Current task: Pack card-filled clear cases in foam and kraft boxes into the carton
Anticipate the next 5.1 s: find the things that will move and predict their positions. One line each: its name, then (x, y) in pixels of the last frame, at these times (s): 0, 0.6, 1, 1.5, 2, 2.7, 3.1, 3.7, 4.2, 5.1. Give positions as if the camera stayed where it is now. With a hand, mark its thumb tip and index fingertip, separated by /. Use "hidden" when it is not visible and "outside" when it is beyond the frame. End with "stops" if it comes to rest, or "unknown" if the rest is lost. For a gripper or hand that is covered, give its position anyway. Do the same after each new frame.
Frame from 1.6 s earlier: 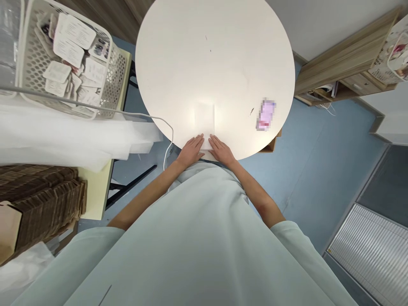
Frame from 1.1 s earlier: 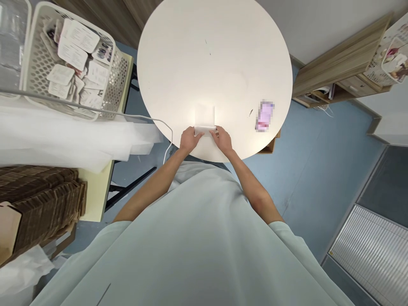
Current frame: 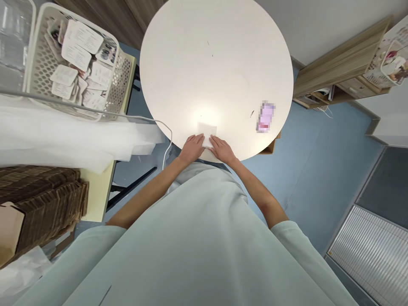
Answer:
white foam-wrapped case: (207, 135) (205, 126) (206, 130) (179, 122) (173, 122) stops
kraft mailer box: (9, 228) (9, 228) (9, 228) (9, 228) (9, 228) (9, 228) (9, 228) (1, 218) outside outside
left hand: (203, 147)/(208, 138) (207, 130)/(201, 122) (204, 133)/(197, 120) (173, 125)/(172, 114) (158, 128)/(161, 118) (121, 183)/(121, 173) (49, 218)/(52, 203) (34, 222)/(34, 211) (30, 224)/(41, 211) outside
right hand: (208, 147)/(207, 139) (213, 126)/(210, 121) (212, 132)/(213, 131) (182, 129)/(186, 131) (180, 131)/(182, 134) (163, 168)/(167, 163) (122, 194)/(130, 185) (41, 234)/(55, 223) (39, 229)/(34, 222) outside

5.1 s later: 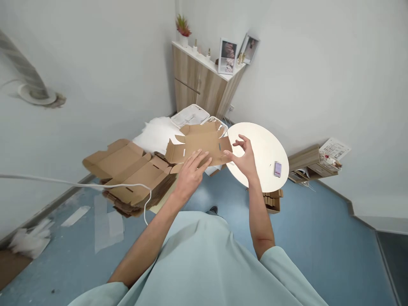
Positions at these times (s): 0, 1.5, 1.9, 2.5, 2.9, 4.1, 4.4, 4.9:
kraft mailer box: (201, 144) (252, 163) (250, 165) stops
left hand: (199, 167)/(213, 158) (243, 174)/(249, 178) (239, 172)/(243, 171) (239, 172)/(240, 173) (239, 170)/(240, 167) (240, 166)/(238, 165) (245, 168)/(241, 166) (241, 167)/(238, 167)
right hand: (228, 149)/(238, 135) (261, 178)/(262, 178) (264, 179)/(263, 178) (253, 165)/(254, 162) (249, 178)/(254, 165) stops

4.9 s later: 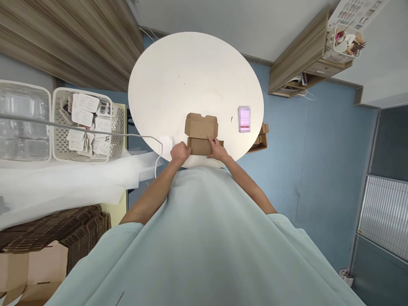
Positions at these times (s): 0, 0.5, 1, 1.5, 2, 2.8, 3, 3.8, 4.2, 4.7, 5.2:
white foam-wrapped case: (166, 144) (166, 144) (166, 144) (166, 144) (166, 144) (166, 144) (169, 143) (168, 144) (191, 145) (208, 145) (207, 144)
left hand: (189, 148)/(186, 149) (188, 148)/(187, 149) (188, 148)/(187, 148) (189, 148)/(188, 149) (192, 149)/(191, 151) (192, 145)/(190, 147) (176, 144)/(171, 140) (172, 144)/(167, 144) (196, 144)/(189, 146) (208, 146)/(202, 146) (201, 145)/(199, 142)
right hand: (207, 157)/(207, 135) (207, 158)/(206, 136) (221, 151)/(224, 149) (216, 149)/(218, 150) (218, 147)/(218, 148) (219, 144)/(221, 146) (220, 142)/(222, 144) (216, 148)/(218, 152) (204, 146)/(209, 143) (213, 145)/(215, 143) (212, 145)/(210, 144)

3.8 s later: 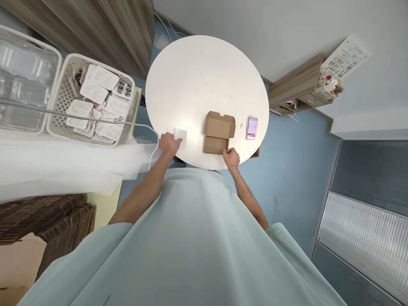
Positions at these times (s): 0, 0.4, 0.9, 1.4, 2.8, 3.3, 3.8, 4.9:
white foam-wrapped case: (180, 139) (211, 143) (225, 146) (224, 144) (235, 139) (235, 139) (235, 139) hidden
kraft mailer box: (218, 134) (219, 133) (217, 132) (217, 132) (220, 125) (218, 135) (217, 134) (216, 139)
left hand: (181, 139)/(175, 138) (210, 143)/(202, 143) (218, 147)/(212, 146) (210, 145)/(208, 142) (212, 122)/(202, 104) (212, 139)/(207, 122) unknown
right hand: (225, 150)/(226, 153) (217, 146)/(220, 144) (222, 146)/(224, 145) (220, 147)/(218, 145) (231, 123)/(238, 117) (225, 139)/(232, 130) (225, 138)/(230, 129) (227, 152)/(224, 147)

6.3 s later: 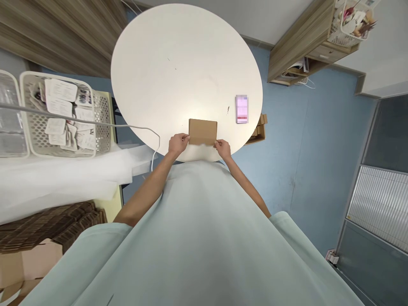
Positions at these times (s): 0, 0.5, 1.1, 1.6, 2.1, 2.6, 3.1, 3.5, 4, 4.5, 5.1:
kraft mailer box: (203, 132) (202, 135) (202, 135) (202, 133) (201, 131) (204, 131) (207, 135) (207, 136) (209, 136) (209, 137) (219, 150)
left hand: (189, 137)/(190, 138) (190, 139)/(190, 141) (190, 141)/(190, 142) (189, 143)/(191, 141) (187, 141)/(188, 138) (191, 134)/(192, 138) (195, 133)/(193, 129) (198, 138)/(193, 130) (201, 141)/(195, 134) (201, 140)/(194, 135) (214, 159)/(207, 154)
right hand: (215, 141)/(214, 142) (215, 143)/(215, 140) (214, 141)/(215, 142) (215, 144)/(213, 142) (214, 142)/(213, 139) (218, 135)/(217, 137) (220, 134)/(220, 130) (218, 137)/(220, 130) (221, 138)/(221, 132) (220, 136)/(219, 132) (230, 154)/(229, 150)

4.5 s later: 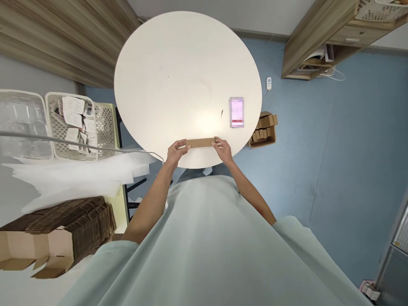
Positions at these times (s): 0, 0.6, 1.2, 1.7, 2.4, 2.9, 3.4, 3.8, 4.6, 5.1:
kraft mailer box: (201, 143) (212, 156) (244, 174) (277, 163) (290, 139) (274, 126) (263, 120) (262, 118) (257, 122) (257, 122)
left hand: (191, 146)/(187, 140) (206, 165)/(200, 159) (235, 176)/(231, 170) (262, 165)/(260, 160) (287, 143)/(281, 139) (273, 132)/(270, 130) (262, 127)/(262, 125) (262, 124)/(261, 123) (283, 135)/(281, 135) (291, 146)/(287, 144)
right hand: (212, 141)/(213, 137) (224, 160)/(223, 156) (253, 179)/(257, 177) (285, 174)/(287, 171) (288, 147)/(292, 143) (271, 133)/(275, 131) (262, 126)/(264, 125) (261, 124)/(262, 122) (282, 136)/(280, 133) (291, 143)/(288, 140)

